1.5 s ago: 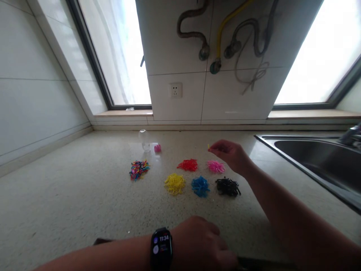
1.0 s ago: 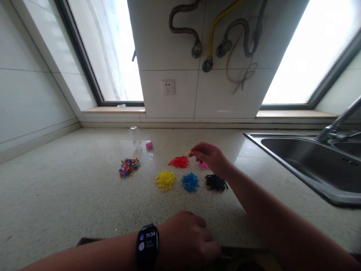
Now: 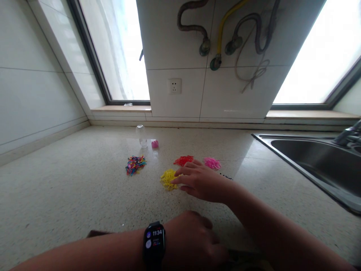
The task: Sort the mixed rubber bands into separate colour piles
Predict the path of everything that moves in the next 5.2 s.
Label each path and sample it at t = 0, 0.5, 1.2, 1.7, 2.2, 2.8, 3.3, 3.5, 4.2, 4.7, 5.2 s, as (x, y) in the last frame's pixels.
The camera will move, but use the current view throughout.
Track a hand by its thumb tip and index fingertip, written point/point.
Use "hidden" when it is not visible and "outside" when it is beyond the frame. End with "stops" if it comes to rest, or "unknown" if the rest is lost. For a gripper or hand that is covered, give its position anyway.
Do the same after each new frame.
blue rubber band: hidden hidden hidden hidden hidden (145, 151) (178, 160) (190, 170) (205, 186) hidden hidden
left hand: (221, 263)/(208, 256) (222, 269)/(209, 257) (207, 243)/(210, 241) (141, 146)/(142, 147) (136, 156)/(134, 157) (145, 150)/(145, 152) (174, 162)/(174, 160) (185, 173)/(185, 170) (198, 191)/(208, 188) (196, 199)/(206, 191) (202, 206)/(208, 202)
right hand: (183, 188)/(173, 185) (206, 156)/(200, 154) (218, 151)/(214, 149) stops

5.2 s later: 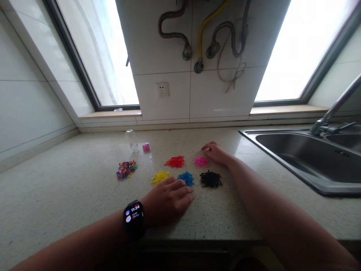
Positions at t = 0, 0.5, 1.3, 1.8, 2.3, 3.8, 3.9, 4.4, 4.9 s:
blue rubber band: hidden hidden hidden hidden (135, 167) (191, 163) (190, 167) (191, 178) hidden
left hand: (189, 202)/(195, 198) (204, 247)/(213, 235) (201, 250)/(211, 235) (201, 254)/(212, 234) (200, 248)/(211, 234) (203, 250)/(213, 235) stops
right hand: (205, 152)/(202, 150) (205, 152)/(202, 150) (194, 149)/(190, 147) (150, 171)/(139, 169) (144, 173)/(137, 172) (193, 163)/(194, 162) (192, 167)/(193, 165) (192, 179)/(192, 180) (193, 174)/(191, 175)

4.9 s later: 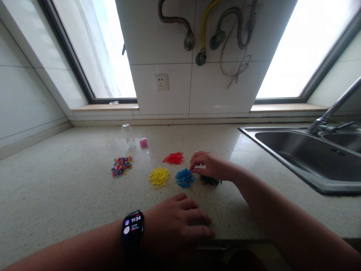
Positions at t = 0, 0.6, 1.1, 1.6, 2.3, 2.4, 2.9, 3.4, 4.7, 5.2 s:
left hand: (202, 249)/(215, 236) (202, 248)/(215, 236) (202, 249)/(215, 236) (201, 248)/(214, 235) (179, 196)/(187, 195) (162, 171)/(168, 171) (129, 155)/(133, 156) (129, 155)/(131, 157) (168, 161)/(168, 160) (164, 162)/(164, 162)
right hand: (193, 172)/(191, 173) (197, 164)/(195, 171) (198, 173)/(195, 181) (200, 167)/(194, 175) (208, 154)/(202, 156) (210, 152)/(204, 153) (211, 150)/(205, 151) (210, 151)/(205, 152) (210, 152)/(204, 154) (209, 149)/(203, 150)

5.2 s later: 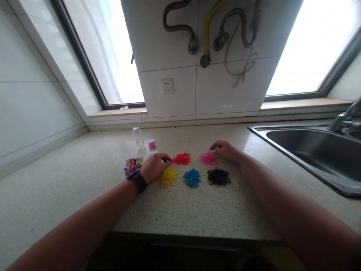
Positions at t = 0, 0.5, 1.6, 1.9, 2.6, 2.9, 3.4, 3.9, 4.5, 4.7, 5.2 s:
yellow rubber band: hidden hidden hidden hidden hidden hidden (142, 161) (142, 161) (144, 159) (161, 158) (192, 160)
left hand: (172, 162)/(172, 162) (171, 161)/(172, 162) (198, 221)/(200, 220) (196, 248)/(192, 234) (200, 259)/(190, 246) (204, 263)/(192, 246) (204, 259)/(194, 243) (204, 259)/(194, 244) (202, 256)/(194, 243) (199, 254)/(194, 244) (205, 255)/(190, 243)
right hand: (216, 149)/(210, 151) (217, 149)/(211, 150) (218, 148)/(212, 149) (214, 147)/(209, 146) (152, 166)/(143, 165) (149, 168)/(143, 167) (151, 164)/(144, 165) (151, 164)/(143, 164) (157, 161)/(146, 163) (169, 159)/(162, 160) (195, 161)/(194, 159)

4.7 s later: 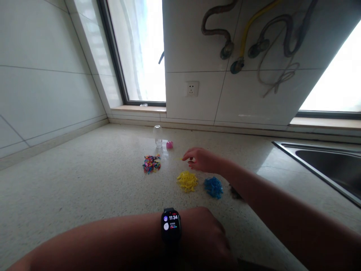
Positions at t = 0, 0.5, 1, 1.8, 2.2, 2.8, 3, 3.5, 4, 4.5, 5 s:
yellow rubber band: (182, 160) (218, 169) (212, 169) (192, 188) hidden hidden hidden hidden hidden hidden hidden
left hand: outside/(219, 262) outside/(216, 261) outside/(216, 261) outside/(216, 260) outside/(216, 261) outside/(216, 261) outside/(216, 260) (230, 249)/(210, 236) (160, 149)/(159, 151) (160, 155)/(162, 157) (162, 157)/(162, 158)
right hand: (190, 163)/(183, 162) (221, 170)/(220, 168) (218, 173)/(216, 173) (202, 190)/(193, 190) (196, 189)/(183, 187) (232, 160)/(220, 161) (240, 157)/(232, 157) (237, 159)/(232, 159) stops

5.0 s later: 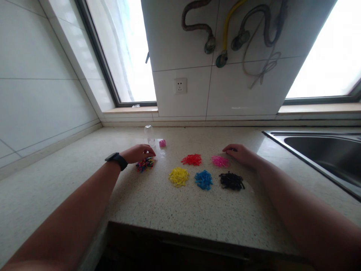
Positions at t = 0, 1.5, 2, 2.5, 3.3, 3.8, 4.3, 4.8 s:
red rubber band: (155, 157) (192, 147) (188, 155) hidden hidden hidden hidden hidden
left hand: (154, 155)/(155, 157) (186, 159)/(192, 150) (185, 161)/(188, 156) (189, 164)/(191, 163) (223, 256)/(228, 250) (220, 256)/(213, 247) (220, 260)/(214, 248) (222, 262)/(216, 249)
right hand: (227, 151)/(223, 153) (225, 152)/(221, 153) (224, 152)/(220, 153) (224, 152)/(221, 154) (224, 153)/(221, 154) (224, 152)/(221, 153) (209, 145)/(204, 145) (161, 160)/(160, 159)

